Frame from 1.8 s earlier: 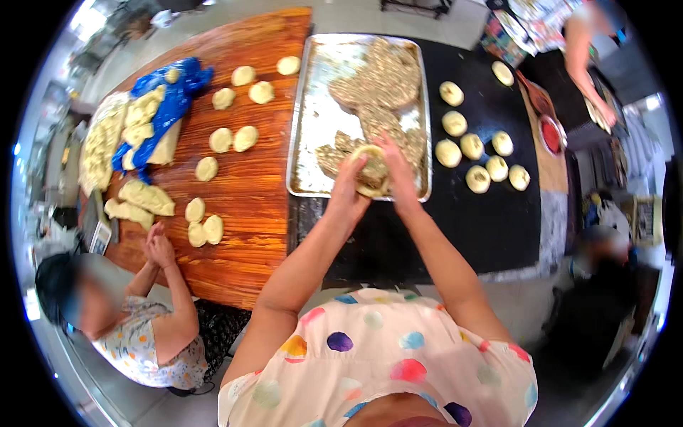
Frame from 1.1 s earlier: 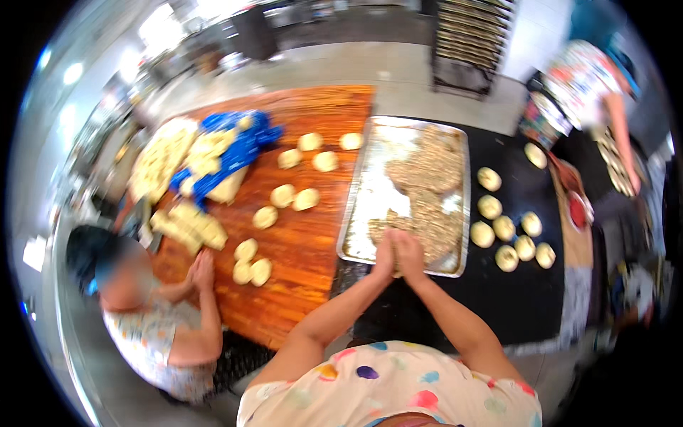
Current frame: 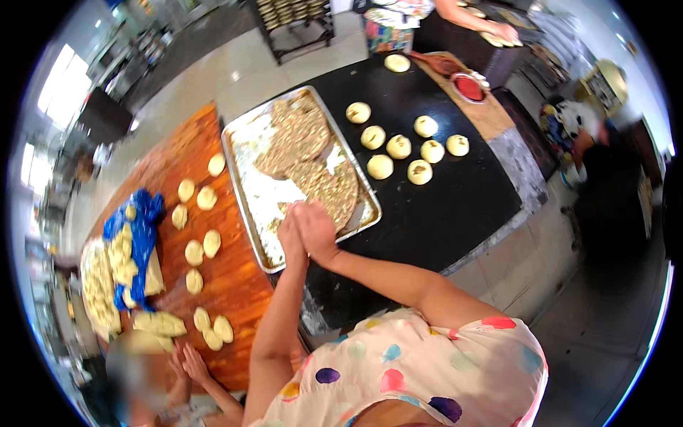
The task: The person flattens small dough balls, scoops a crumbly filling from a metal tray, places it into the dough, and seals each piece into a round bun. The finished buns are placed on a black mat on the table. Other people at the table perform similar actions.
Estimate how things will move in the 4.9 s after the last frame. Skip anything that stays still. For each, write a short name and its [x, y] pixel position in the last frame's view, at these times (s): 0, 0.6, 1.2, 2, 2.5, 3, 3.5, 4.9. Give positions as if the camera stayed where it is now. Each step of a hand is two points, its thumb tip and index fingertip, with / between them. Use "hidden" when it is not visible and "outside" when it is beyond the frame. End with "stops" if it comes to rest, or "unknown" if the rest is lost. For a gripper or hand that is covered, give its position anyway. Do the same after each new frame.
filled dough bun: [306, 227] [302, 227] [299, 229] [318, 221] [351, 218] [371, 221] [372, 220] [366, 228]
left hand: [289, 209]/[301, 207] [279, 211]/[296, 208] [282, 222]/[295, 214] [293, 206]/[313, 200] [363, 219]/[348, 197] [374, 212]/[364, 188] [365, 206]/[366, 189] [313, 211]/[350, 187]
right hand: [298, 211]/[295, 208] [297, 201]/[297, 184] [296, 211]/[290, 212] [322, 202]/[305, 195] [346, 240]/[338, 186] [360, 234]/[364, 189] [365, 245]/[366, 183] [352, 227]/[353, 217]

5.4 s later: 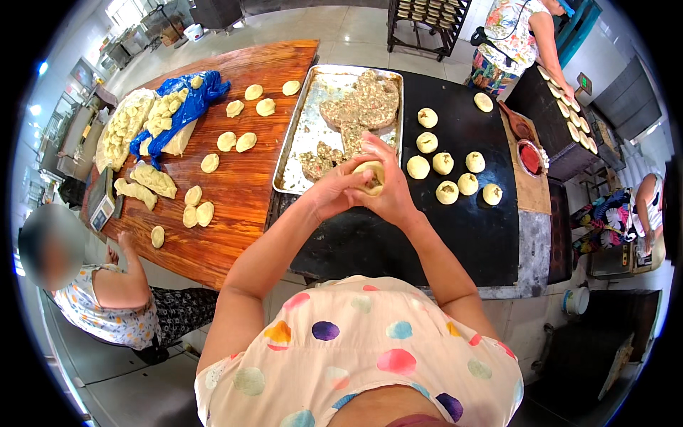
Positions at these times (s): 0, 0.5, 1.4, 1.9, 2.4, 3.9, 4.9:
filled dough bun: [369, 177] [360, 185] [362, 188] [362, 187] [380, 193] [476, 145] [457, 141]
left hand: [367, 162]/[381, 160] [332, 152]/[360, 145] [338, 152]/[369, 159] [336, 154]/[369, 152] [345, 151]/[383, 147] [300, 208]/[311, 212] [225, 163]/[221, 166]
right hand: [349, 187]/[368, 147] [350, 176]/[359, 173] [352, 183]/[361, 170] [354, 178]/[364, 155] [387, 181]/[381, 170] [479, 140]/[484, 136] [261, 136]/[273, 136]

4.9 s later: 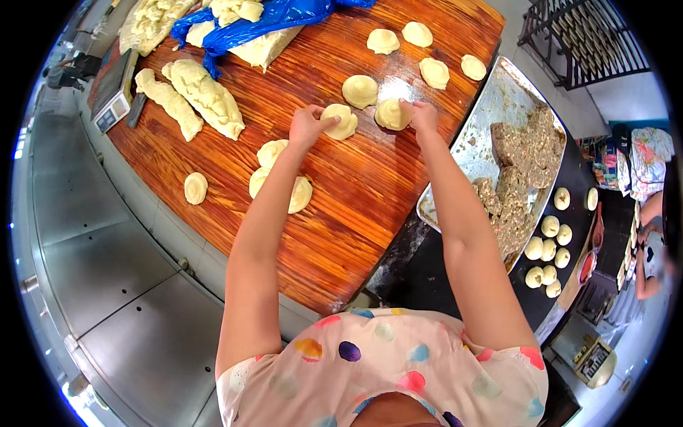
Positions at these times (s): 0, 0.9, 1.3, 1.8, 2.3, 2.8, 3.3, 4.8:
pale dough piece: [392, 114] [487, 305] [490, 302] [497, 304] [501, 307] [486, 302] [493, 298] [502, 263]
pale dough piece: [338, 122] [455, 289] [464, 291] [464, 291] [462, 291] [457, 290] hidden [450, 288]
left hand: [337, 118]/[325, 115] [441, 286]/[446, 271] [442, 269]/[444, 256] [451, 281]/[452, 271] [455, 296]/[455, 287] [463, 295]/[462, 292] [474, 264]/[478, 273] [476, 206]/[483, 203]
right hand: [400, 102]/[410, 105] [490, 298]/[494, 297] [489, 281]/[505, 284] [498, 273]/[511, 279] [489, 286]/[506, 283] [483, 298]/[487, 297] [471, 296]/[480, 286] [477, 234]/[492, 209]

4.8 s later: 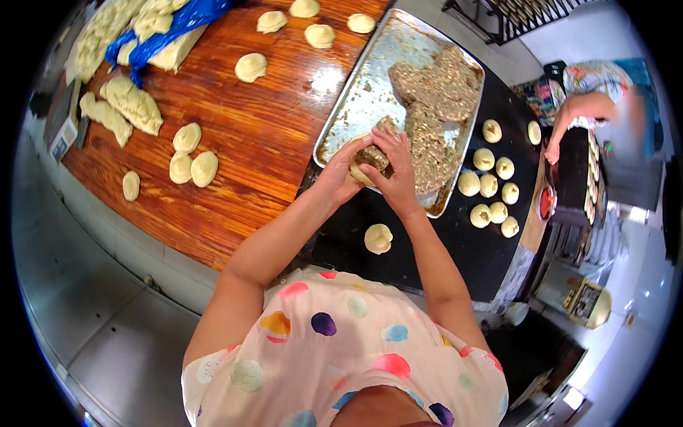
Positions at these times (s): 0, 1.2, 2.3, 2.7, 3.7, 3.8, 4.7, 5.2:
pale dough piece: [369, 164] [422, 179] [414, 190] [431, 193] [445, 196] [434, 197] [432, 195] [443, 203]
left hand: [364, 136]/[376, 135] [427, 149]/[432, 154] [416, 152]/[416, 163] [415, 156]/[422, 164] [435, 151]/[441, 155] [440, 170]/[444, 172] [434, 168]/[440, 169] [448, 158]/[447, 170]
right hand: [369, 163]/[380, 134] [451, 162]/[435, 149] [448, 176]/[423, 163] [461, 177]/[440, 170] [476, 186]/[458, 175] [465, 183]/[449, 173] [460, 183]/[447, 171] [488, 193]/[453, 178]

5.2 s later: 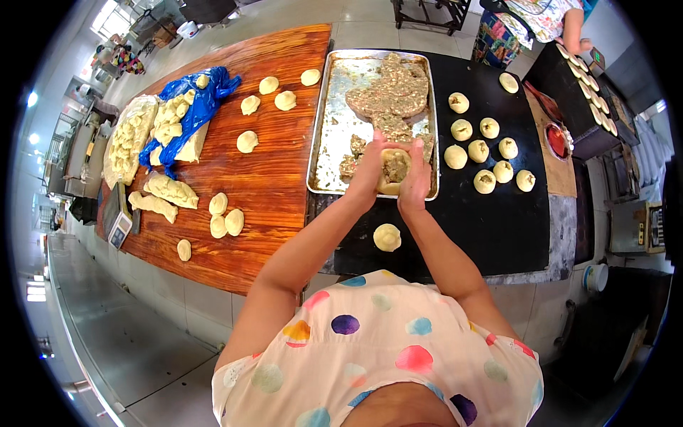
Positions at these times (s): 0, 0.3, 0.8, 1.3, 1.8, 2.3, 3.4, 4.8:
pale dough piece: [393, 171] [384, 169] [401, 177] [437, 194] [455, 197] [453, 207] [443, 201] [444, 208]
left hand: [371, 134]/[393, 147] [386, 158]/[391, 152] [401, 167]/[411, 157] [452, 197]/[447, 172] [466, 187]/[469, 173] [469, 186]/[461, 179] [426, 159]/[458, 169] [425, 172]/[455, 178]
right hand: [419, 141]/[388, 147] [396, 156]/[389, 150] [386, 198]/[425, 147] [423, 210]/[446, 169] [441, 207]/[468, 172] [469, 192]/[466, 176] [443, 211]/[455, 196] [454, 199]/[451, 187]

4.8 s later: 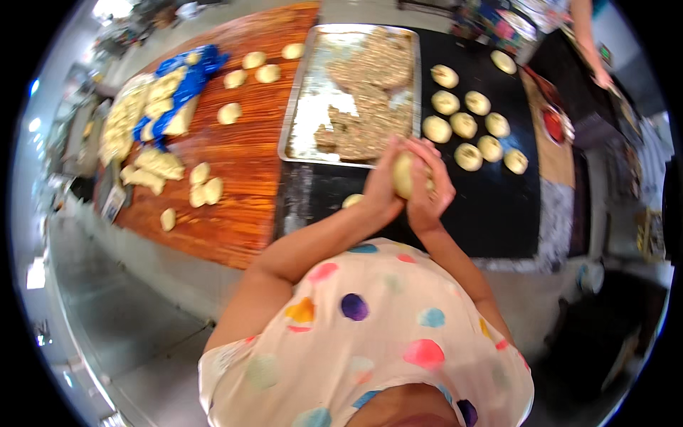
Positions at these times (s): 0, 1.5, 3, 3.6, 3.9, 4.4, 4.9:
pale dough piece: [410, 175] [416, 197] [513, 133] stops
pale dough piece: [353, 202] [353, 202] [383, 204] [409, 219] [403, 216] [402, 220] [408, 211]
left hand: [386, 134]/[421, 142] [417, 166]/[426, 171] [376, 198]/[371, 201] [406, 227]/[404, 215] [367, 217]/[370, 216] [330, 211]/[337, 216] [320, 210]/[327, 214]
right hand: [414, 160]/[410, 147] [430, 173]/[429, 169] [456, 215]/[451, 212] [442, 224]/[444, 221] [410, 196]/[429, 191] [413, 194]/[433, 186] [395, 191]/[417, 179]

